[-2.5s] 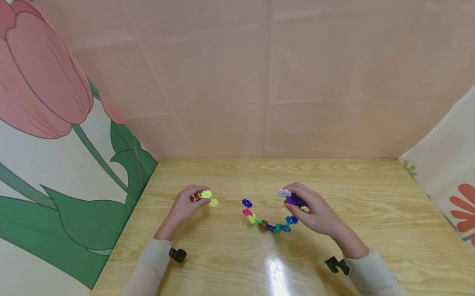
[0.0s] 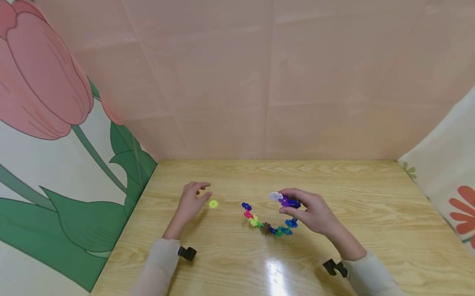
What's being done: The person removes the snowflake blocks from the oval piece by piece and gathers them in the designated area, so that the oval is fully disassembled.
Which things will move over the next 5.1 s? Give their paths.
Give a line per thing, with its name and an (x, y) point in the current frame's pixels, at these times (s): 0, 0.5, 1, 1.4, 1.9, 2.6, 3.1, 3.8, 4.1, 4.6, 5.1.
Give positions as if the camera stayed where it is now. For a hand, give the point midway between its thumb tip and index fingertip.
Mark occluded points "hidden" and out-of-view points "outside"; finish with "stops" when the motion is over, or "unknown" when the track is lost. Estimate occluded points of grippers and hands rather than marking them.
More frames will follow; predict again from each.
white snowflake block: (276, 197) (273, 199) (271, 200) (270, 200) (269, 199) (268, 200) (268, 199) (268, 201) (266, 203) (256, 200) (234, 203)
left hand: (219, 189) (260, 194) (280, 200) (282, 202) (281, 202) (279, 202) (283, 201) (281, 202) (278, 204) (269, 202) (247, 205)

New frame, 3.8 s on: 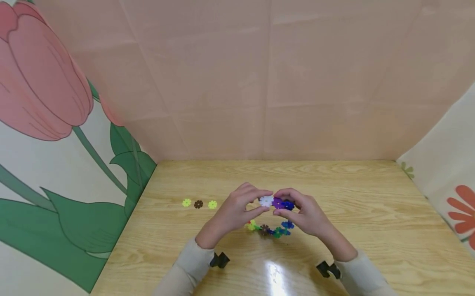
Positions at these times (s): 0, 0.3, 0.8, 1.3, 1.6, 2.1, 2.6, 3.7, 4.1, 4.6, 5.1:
multicolored snowflake block chain: (278, 232) (278, 234) (279, 233) (283, 230) (286, 227) (290, 224) (292, 223) (289, 227) (287, 225) stops
white snowflake block: (266, 201) (264, 203) (255, 200) (233, 203) (215, 203) (197, 210) (188, 215) stops
purple snowflake block: (278, 203) (276, 204) (276, 201) (279, 200) (281, 198) (284, 193) (285, 192) (281, 194) (278, 194) (276, 196) (273, 198)
dark blue snowflake block: (288, 205) (287, 206) (287, 204) (290, 202) (292, 200) (294, 196) (296, 195) (291, 196) (289, 197) (287, 198) (283, 200)
left hand: (279, 202) (277, 204) (268, 202) (245, 205) (228, 205) (208, 211) (199, 215) (205, 212) (230, 205) (263, 201) (277, 200)
right hand: (284, 205) (283, 206) (284, 205) (286, 202) (288, 201) (291, 196) (292, 195) (290, 197) (289, 197) (287, 198) (284, 201)

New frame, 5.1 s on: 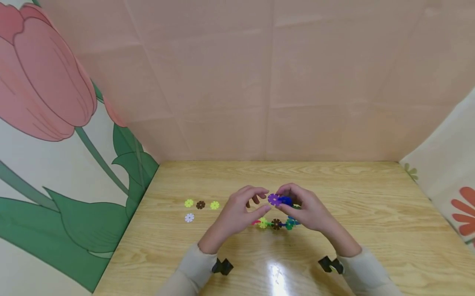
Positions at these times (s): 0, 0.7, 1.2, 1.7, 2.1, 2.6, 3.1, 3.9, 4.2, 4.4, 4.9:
purple snowflake block: (275, 199) (272, 200) (270, 199) (268, 200) (268, 202) (268, 203) (267, 202) (267, 203) (266, 202) (265, 204) (258, 203)

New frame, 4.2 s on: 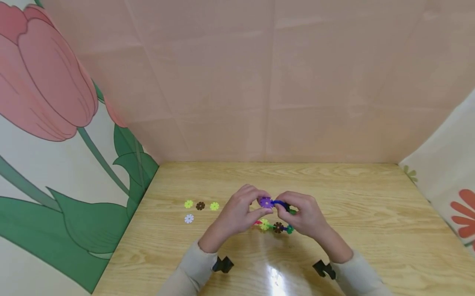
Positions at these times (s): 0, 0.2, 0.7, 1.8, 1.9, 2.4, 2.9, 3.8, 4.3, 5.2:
purple snowflake block: (266, 203) (265, 205) (258, 204) (218, 216) (213, 216) (201, 218) stops
dark blue snowflake block: (278, 202) (277, 205) (280, 201) (288, 195) (288, 195) (287, 196) (284, 197) (278, 199) stops
left hand: (280, 205) (279, 207) (271, 207) (230, 217) (226, 218) (214, 219) (212, 219) (251, 200) (271, 199) (280, 200)
right hand: (283, 207) (283, 210) (287, 207) (295, 201) (295, 201) (293, 202) (291, 204) (286, 204) stops

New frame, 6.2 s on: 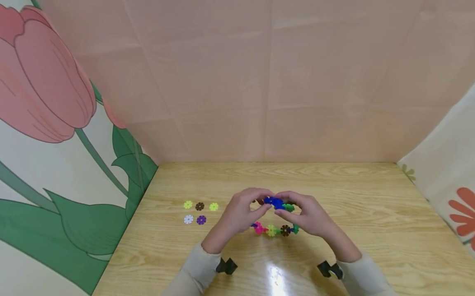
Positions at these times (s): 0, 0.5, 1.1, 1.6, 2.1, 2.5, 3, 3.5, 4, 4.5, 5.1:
multicolored snowflake block chain: (294, 229) (296, 233) (304, 229) (302, 230) (301, 231) (298, 230) (299, 231) (297, 231) stops
dark blue snowflake block: (270, 200) (270, 202) (257, 191) (255, 198) (237, 202) (215, 202) (200, 193) (195, 191) stops
left hand: (282, 202) (285, 204) (271, 193) (268, 199) (249, 204) (228, 203) (212, 192) (206, 191) (206, 193) (206, 191) (229, 184)

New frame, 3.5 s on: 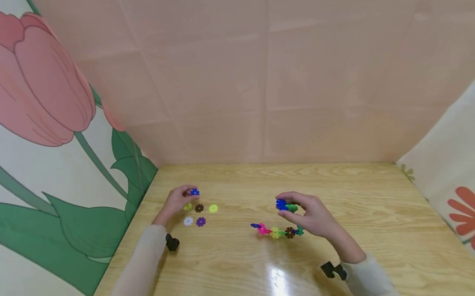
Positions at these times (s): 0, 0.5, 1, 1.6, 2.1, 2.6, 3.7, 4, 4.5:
multicolored snowflake block chain: (296, 232) (296, 232) (294, 232) (293, 231) (291, 232) (286, 232) (284, 232) (284, 229) (290, 231)
left hand: (206, 193) (206, 195) (206, 193) (228, 185) (257, 195) (278, 203) (283, 207) stops

